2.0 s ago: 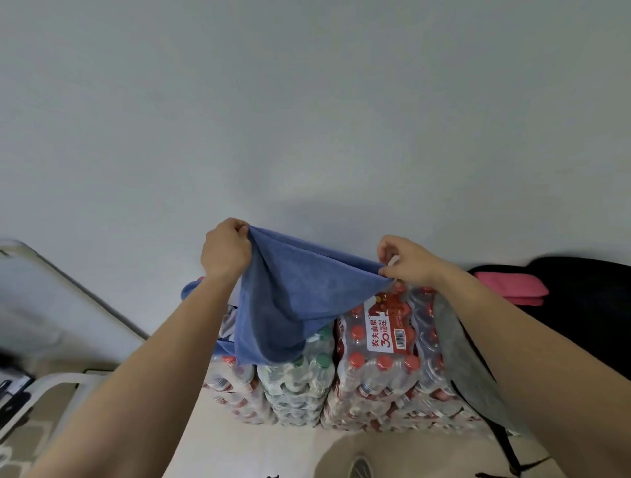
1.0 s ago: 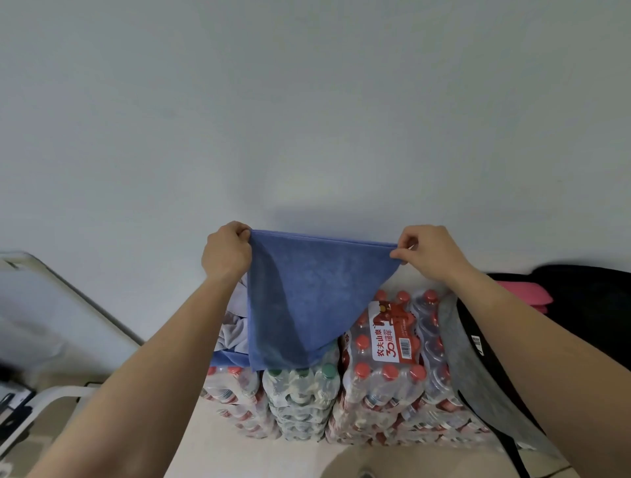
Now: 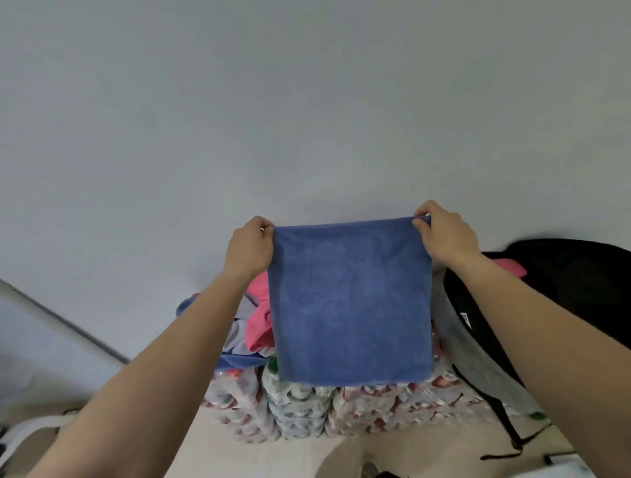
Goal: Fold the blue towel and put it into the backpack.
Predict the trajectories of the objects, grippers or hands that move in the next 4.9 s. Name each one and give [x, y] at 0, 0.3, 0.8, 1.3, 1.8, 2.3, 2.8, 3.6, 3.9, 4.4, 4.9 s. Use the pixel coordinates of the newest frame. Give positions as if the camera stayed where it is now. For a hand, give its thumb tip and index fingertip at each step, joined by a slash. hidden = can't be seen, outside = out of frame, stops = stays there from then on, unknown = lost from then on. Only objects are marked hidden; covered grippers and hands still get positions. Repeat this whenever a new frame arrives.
blue towel: [352, 303] [353, 297] [359, 319] [356, 325] [355, 327] [353, 328] [350, 327] [349, 313] [384, 323] [378, 319] [368, 320]
left hand: [264, 226]/[270, 228] [280, 250]/[288, 249] [302, 306]/[296, 324] [303, 352]/[302, 350] [333, 331]/[329, 311] [327, 316]/[324, 300] [315, 311]/[309, 305] [341, 274]/[331, 270] [385, 297]/[376, 295] [366, 302]/[369, 298] [361, 316]/[343, 306]
right hand: [418, 218]/[417, 218] [404, 244]/[402, 243] [414, 302]/[413, 293] [414, 331]/[415, 324] [373, 331]/[371, 307] [367, 327]/[367, 298] [367, 341]/[359, 302] [357, 327]/[361, 298] [406, 354]/[400, 336] [390, 319]/[385, 300] [377, 309]/[375, 286]

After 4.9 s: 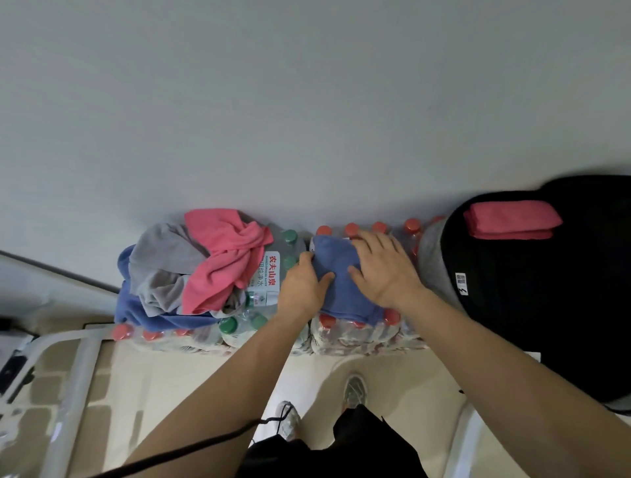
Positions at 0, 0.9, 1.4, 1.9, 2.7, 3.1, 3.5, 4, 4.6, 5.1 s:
blue towel: [340, 278] [342, 270] [339, 282] [342, 283] [345, 285] [338, 289] [404, 266] [505, 267] [511, 251] [504, 249]
left hand: [332, 273]/[313, 259] [313, 250]/[312, 241] [304, 289]/[309, 277] [325, 266]/[313, 264] [337, 265]/[333, 244] [336, 296]/[327, 270] [397, 276]/[379, 254] [497, 263]/[485, 247] [501, 248]/[495, 214] [495, 245]/[494, 215]
right hand: [351, 267]/[354, 235] [371, 259]/[367, 245] [362, 277]/[369, 288] [349, 290]/[365, 270] [351, 272]/[354, 253] [342, 295]/[350, 272] [424, 285]/[443, 258] [549, 278]/[591, 255] [496, 287]/[519, 246] [508, 247]/[517, 216]

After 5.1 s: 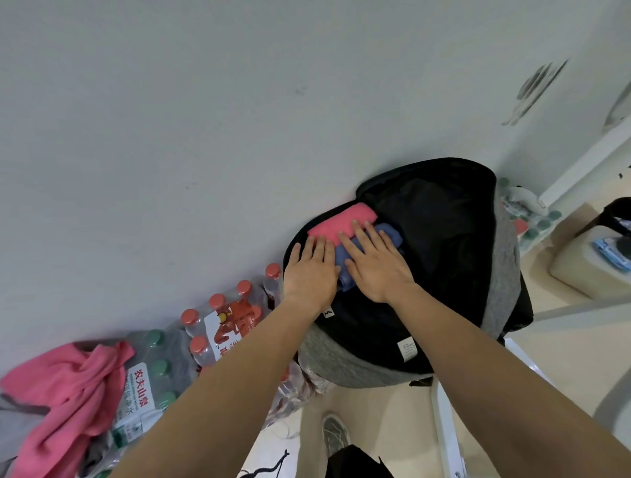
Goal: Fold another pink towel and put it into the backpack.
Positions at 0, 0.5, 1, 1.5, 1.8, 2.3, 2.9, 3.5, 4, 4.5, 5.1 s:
pink towel: [67, 399] [67, 399] [67, 399] [67, 399] [64, 411] [61, 413] [28, 386] [57, 349] [53, 386] [34, 332] [116, 348]
left hand: [335, 263]/[326, 236] [293, 265]/[285, 235] [13, 419]/[19, 393] outside outside [3, 476]/outside outside outside outside outside outside
right hand: [348, 259]/[344, 229] [319, 260]/[327, 226] [84, 388]/[87, 350] [56, 412]/[49, 397] [69, 395]/[64, 395] [54, 385]/[56, 387] outside outside outside outside [161, 288]/[156, 272]

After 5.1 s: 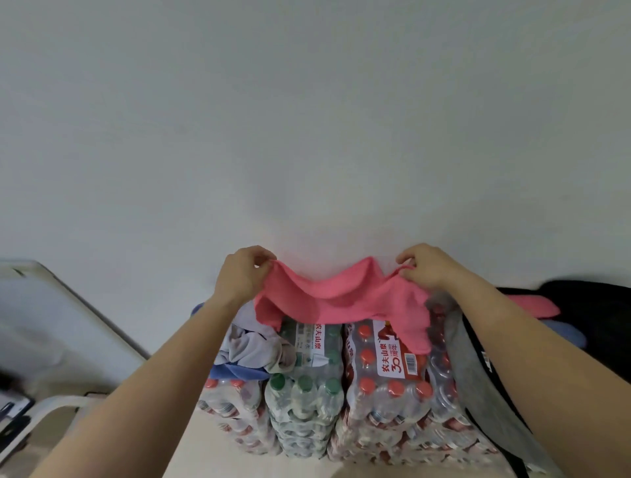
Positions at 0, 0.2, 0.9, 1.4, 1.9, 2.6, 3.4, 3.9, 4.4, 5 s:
pink towel: [347, 298] [354, 316] [330, 326] [331, 323] [332, 326] [334, 327] [309, 345] [299, 329] [292, 304] [292, 301]
left hand: [267, 262]/[276, 261] [301, 303]/[304, 303] [301, 366]/[301, 365] [303, 336]/[300, 330] [309, 328]/[309, 327] [315, 330]/[312, 329] [258, 320]/[264, 320] [232, 296]/[236, 295] [247, 249]/[253, 247] [224, 262]/[231, 260]
right hand: [403, 275]/[397, 264] [390, 314]/[386, 304] [335, 351]/[331, 348] [331, 331]/[318, 336] [320, 328]/[319, 329] [314, 325]/[321, 329] [287, 326]/[282, 321] [271, 295]/[273, 295] [309, 275]/[304, 269] [359, 284]/[351, 279]

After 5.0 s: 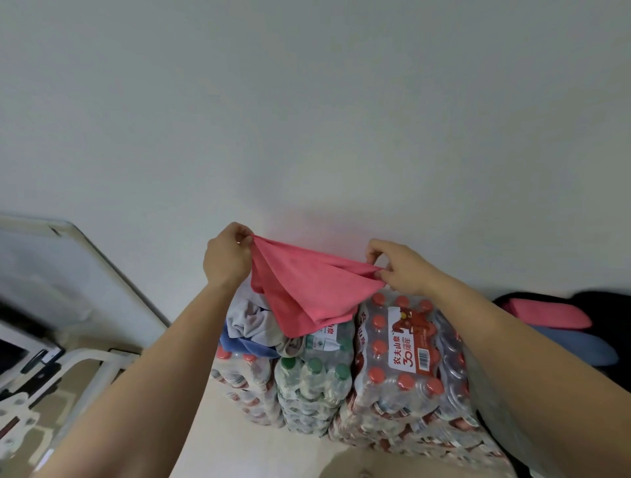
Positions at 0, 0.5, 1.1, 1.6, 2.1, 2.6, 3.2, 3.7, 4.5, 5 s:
pink towel: [311, 284] [315, 284] [349, 246] [370, 280] [366, 338] [353, 333] [355, 328] [356, 331] [356, 339] [359, 326]
left hand: [246, 238]/[253, 237] [251, 231]/[258, 230] [263, 194]/[269, 195] [290, 211]/[291, 213] [297, 258]/[297, 257] [373, 314]/[384, 306] [396, 338]/[411, 328] [396, 341]/[411, 328] [305, 290]/[306, 282] [307, 270]/[310, 264]
right hand: [380, 273]/[373, 267] [396, 276]/[386, 286] [449, 199]/[442, 195] [484, 227]/[476, 226] [449, 279]/[445, 281] [415, 346]/[401, 334] [420, 387]/[415, 380] [407, 418]/[411, 418] [416, 301]/[415, 291] [416, 281]/[410, 283]

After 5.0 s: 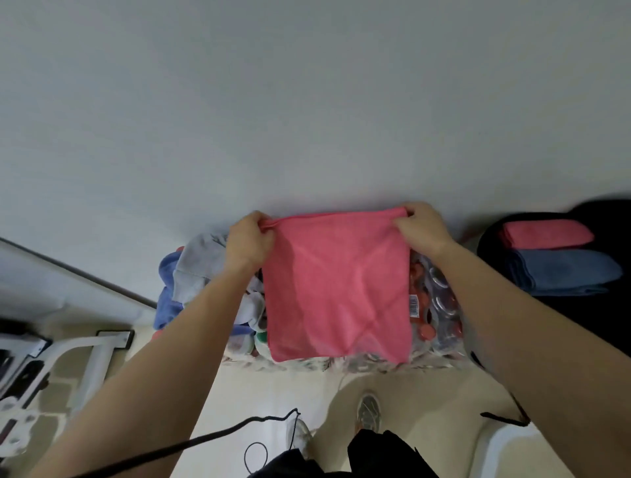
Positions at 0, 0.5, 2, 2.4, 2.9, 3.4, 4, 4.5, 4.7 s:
pink towel: [338, 286] [336, 187] [338, 267] [338, 267] [332, 268] [336, 267] [336, 258] [372, 271] [374, 270]
left hand: [267, 231]/[270, 222] [235, 160]/[235, 155] [277, 295]/[277, 289] [283, 299]/[279, 289] [289, 242]/[281, 237] [295, 254]/[276, 254] [305, 226]/[296, 227] [390, 261]/[389, 257] [402, 275]/[402, 272]
right hand: [397, 224]/[391, 226] [451, 152]/[432, 151] [400, 286]/[398, 273] [395, 296]/[390, 282] [351, 264]/[351, 236] [347, 277]/[343, 244] [330, 282]/[340, 244] [397, 297]/[401, 276] [421, 282]/[415, 269]

